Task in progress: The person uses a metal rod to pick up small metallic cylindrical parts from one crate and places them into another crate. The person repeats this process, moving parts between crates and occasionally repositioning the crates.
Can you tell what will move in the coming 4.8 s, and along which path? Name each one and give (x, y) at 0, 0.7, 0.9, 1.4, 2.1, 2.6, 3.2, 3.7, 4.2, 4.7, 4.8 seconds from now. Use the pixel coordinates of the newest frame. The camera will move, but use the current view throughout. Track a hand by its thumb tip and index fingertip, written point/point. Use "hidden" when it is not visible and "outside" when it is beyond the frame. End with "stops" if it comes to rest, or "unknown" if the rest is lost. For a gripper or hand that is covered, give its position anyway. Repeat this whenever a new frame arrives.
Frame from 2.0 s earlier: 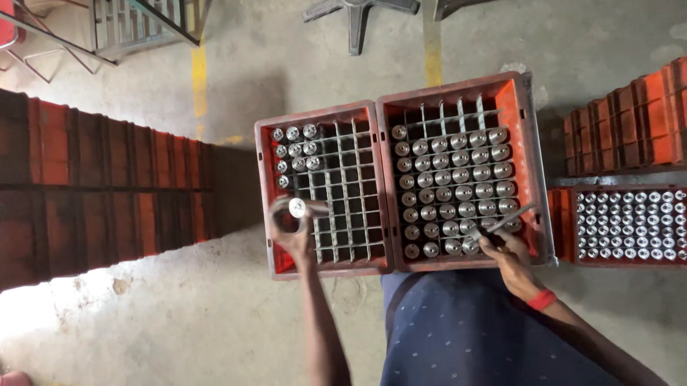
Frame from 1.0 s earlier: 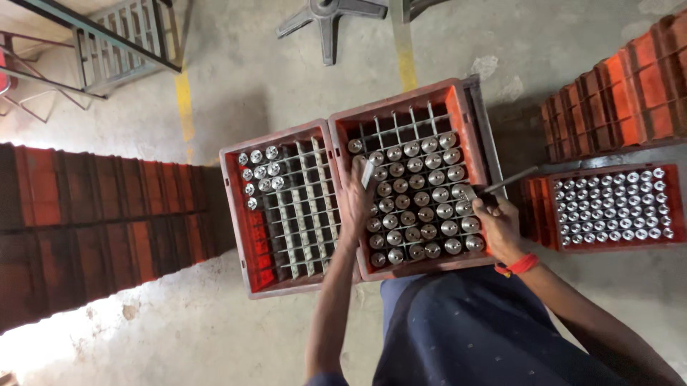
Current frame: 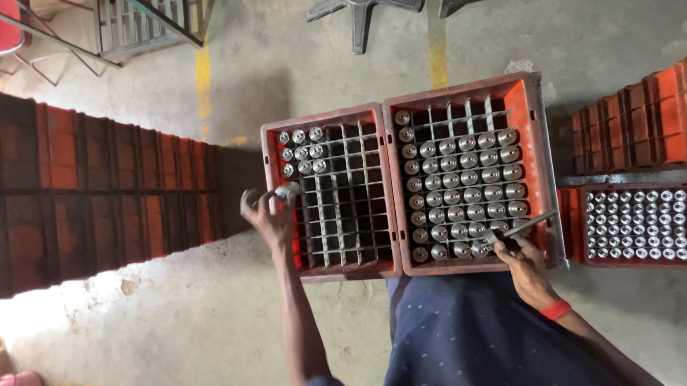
metal rod tool: (517, 228) (482, 229) (493, 225) (568, 180) (535, 220) (493, 223) (491, 224) (575, 181) (552, 210) (529, 222) (532, 226)
shiny metal cylinder: (286, 192) (458, 256) (471, 256) (428, 167) (428, 127) stops
shiny metal cylinder: (319, 166) (319, 166) (319, 166) (319, 166) (320, 164) (345, 209) (467, 255) (445, 183) (426, 108) stops
left hand: (292, 198)/(275, 194) (471, 265)/(464, 251) (481, 266)/(476, 253) (429, 169)/(420, 146) (330, 166)/(310, 156) (367, 201)/(354, 198) (477, 262)/(471, 249) (455, 183)/(443, 164) (395, 145)/(387, 139) (315, 164)/(297, 161) (310, 177)/(292, 172)
right hand: (497, 245)/(493, 233) (474, 256)/(466, 233) (488, 253)/(475, 231) (544, 193)/(544, 194) (516, 231)/(516, 225) (478, 239)/(475, 226) (483, 253)/(472, 231) (546, 195)/(545, 189) (529, 222)/(532, 225) (511, 238)/(508, 228) (511, 241)/(508, 231)

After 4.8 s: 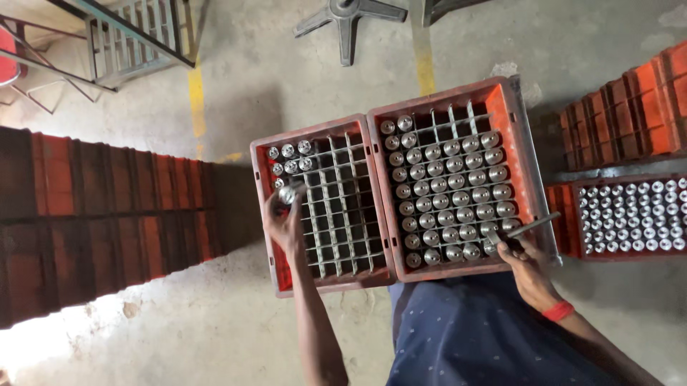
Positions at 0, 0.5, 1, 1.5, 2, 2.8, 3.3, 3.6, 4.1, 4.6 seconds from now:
metal rod tool: (521, 231) (467, 222) (512, 201) (528, 212) (524, 224) (467, 221) (515, 204) (555, 194) (542, 214) (523, 226)
shiny metal cylinder: (289, 194) (438, 250) (454, 232) (433, 128) stops
shiny metal cylinder: (279, 183) (279, 183) (279, 183) (279, 183) (283, 182) (442, 253) (463, 239) (426, 132) (430, 109) (430, 109)
left hand: (298, 195)/(281, 190) (447, 255)/(438, 246) (464, 242)/(443, 220) (421, 143)/(419, 133) (288, 178)/(273, 175) (453, 260)/(443, 251) (475, 249)/(458, 228) (431, 143)/(417, 118) (346, 162)/(334, 152) (313, 164)/(294, 159)
right hand: (501, 246)/(497, 237) (457, 246)/(452, 228) (498, 220)/(492, 207) (512, 229)/(508, 224) (507, 240)/(501, 232) (460, 248)/(453, 229) (503, 225)/(496, 211) (535, 211)/(533, 206) (520, 227)/(517, 231) (506, 240)/(501, 238)

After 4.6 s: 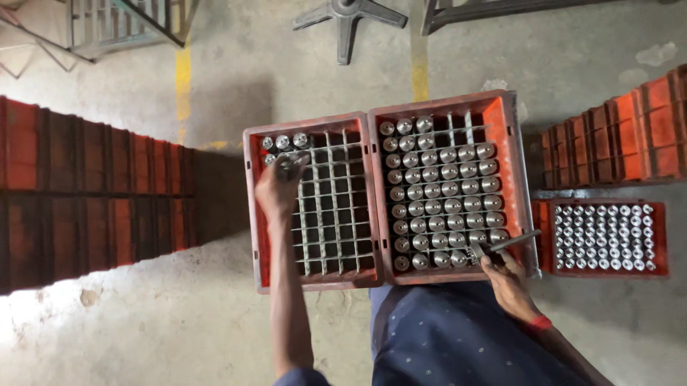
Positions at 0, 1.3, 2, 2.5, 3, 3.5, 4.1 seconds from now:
metal rod tool: (502, 244) (512, 213) (530, 223) (501, 239) (458, 226) (466, 239) (555, 203)
shiny metal cylinder: (287, 166) (468, 240) (447, 134) stops
shiny metal cylinder: (284, 161) (284, 161) (284, 161) (287, 156) (368, 224) (446, 263) (434, 174)
left hand: (303, 165)/(284, 159) (478, 252)/(460, 230) (377, 156)/(371, 152) (295, 156)/(282, 146) (387, 224)/(381, 236) (456, 275)/(447, 260) (432, 178)/(421, 167)
right hand: (486, 258)/(481, 255) (498, 230)/(492, 218) (506, 236)/(506, 244) (485, 251)/(482, 243) (445, 249)/(440, 234) (459, 263)/(450, 242) (532, 214)/(542, 215)

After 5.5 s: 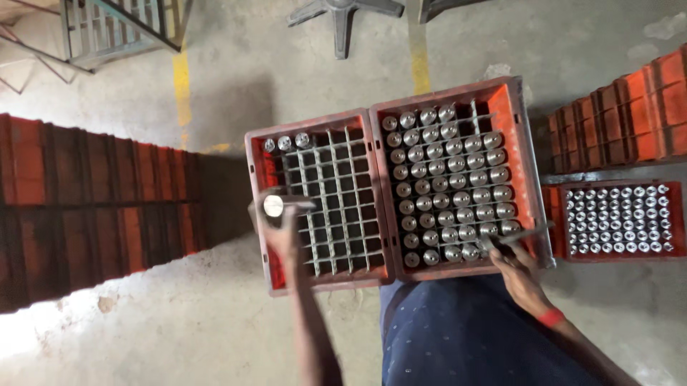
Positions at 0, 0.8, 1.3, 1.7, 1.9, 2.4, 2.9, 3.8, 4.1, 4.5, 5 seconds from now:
metal rod tool: (513, 238) (495, 223) (556, 211) (551, 231) (545, 242) (513, 233) (475, 225) (578, 192) (557, 211) (540, 233) (525, 254)
shiny metal cylinder: (274, 206) (465, 251) (464, 127) (472, 124) stops
shiny metal cylinder: (302, 139) (302, 139) (302, 139) (302, 139) (303, 139) (311, 189) (450, 252) (465, 113) stops
shiny metal cylinder: (284, 143) (284, 143) (284, 143) (284, 143) (284, 143) (284, 143) (284, 143) (284, 143) (284, 143) (284, 143) (280, 162)
left hand: (295, 204)/(278, 197) (475, 266)/(467, 248) (459, 136)/(461, 121) (339, 154)/(322, 139) (314, 147)/(289, 139) (336, 182)/(308, 175) (458, 260)/(448, 245) (456, 123)/(451, 98) (397, 145)/(391, 136) (301, 154)/(274, 144) (290, 165)/(279, 159)
right hand: (493, 253)/(490, 245) (487, 248)/(477, 229) (535, 226)/(531, 214) (530, 243)/(529, 229) (520, 253)/(522, 238) (497, 251)/(493, 236) (466, 252)/(457, 229) (553, 202)/(558, 213) (543, 225)/(538, 215) (519, 246)/(515, 253) (504, 264)/(506, 247)

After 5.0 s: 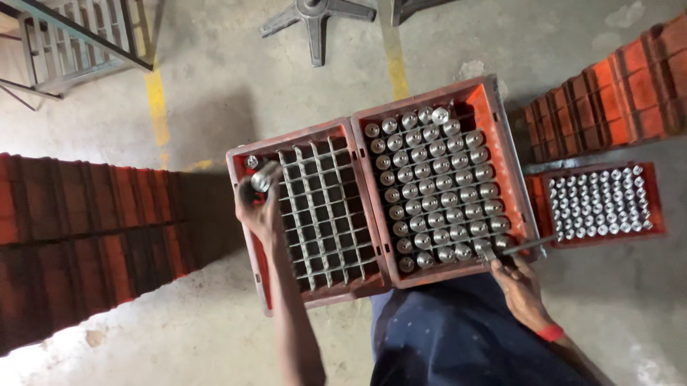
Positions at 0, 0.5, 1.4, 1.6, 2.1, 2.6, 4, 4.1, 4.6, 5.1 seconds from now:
metal rod tool: (513, 249) (462, 224) (557, 186) (553, 199) (544, 215) (532, 241) (484, 229) (494, 231) (519, 227) (515, 218)
shiny metal cylinder: (262, 180) (434, 256) (460, 132) (470, 121) stops
shiny metal cylinder: (252, 162) (252, 162) (252, 162) (252, 162) (252, 162) (252, 162) (448, 259) (457, 259) (478, 251) (479, 245)
left hand: (273, 182)/(261, 177) (443, 261)/(433, 257) (460, 139)/(448, 117) (450, 140)/(450, 125) (409, 131)/(406, 139) (269, 158)/(229, 148) (454, 265)/(443, 254) (462, 264)/(449, 251) (479, 257)/(471, 246) (482, 253)/(468, 236)
right hand: (494, 260)/(494, 244) (451, 252)/(445, 230) (543, 196)/(550, 200) (539, 216)/(538, 206) (525, 229)/(522, 218) (514, 252)/(510, 247) (474, 259)/(463, 234) (485, 258)/(474, 237) (507, 252)/(496, 232) (502, 243)/(492, 224)

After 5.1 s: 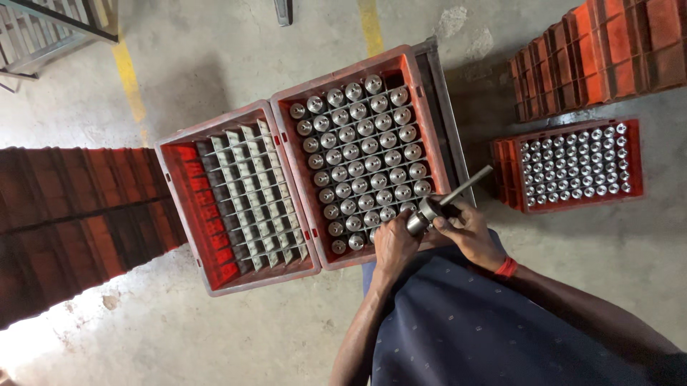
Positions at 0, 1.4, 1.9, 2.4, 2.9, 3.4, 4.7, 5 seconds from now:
metal rod tool: (452, 195) (494, 229) (424, 259) (394, 233) (533, 195) (520, 157) outside outside
red plastic crate of metal parts: (360, 158) (360, 158) (360, 158) (369, 157) (450, 206) (470, 214) (630, 202) (612, 164)
shiny metal cylinder: (416, 223) (395, 75) stops
left hand: (423, 230)/(412, 213) (357, 262)/(352, 236) (370, 264)/(359, 245) (340, 241)/(344, 230) (504, 255)/(483, 227) (369, 236)/(363, 241) (547, 211)/(530, 212) (551, 174)/(533, 177)
right hand: (435, 222)/(432, 201) (466, 234)/(461, 238) (405, 259)/(394, 268) (370, 221)/(371, 222) (510, 207)/(516, 212) (509, 178)/(543, 178) outside (669, 177)/(678, 177)

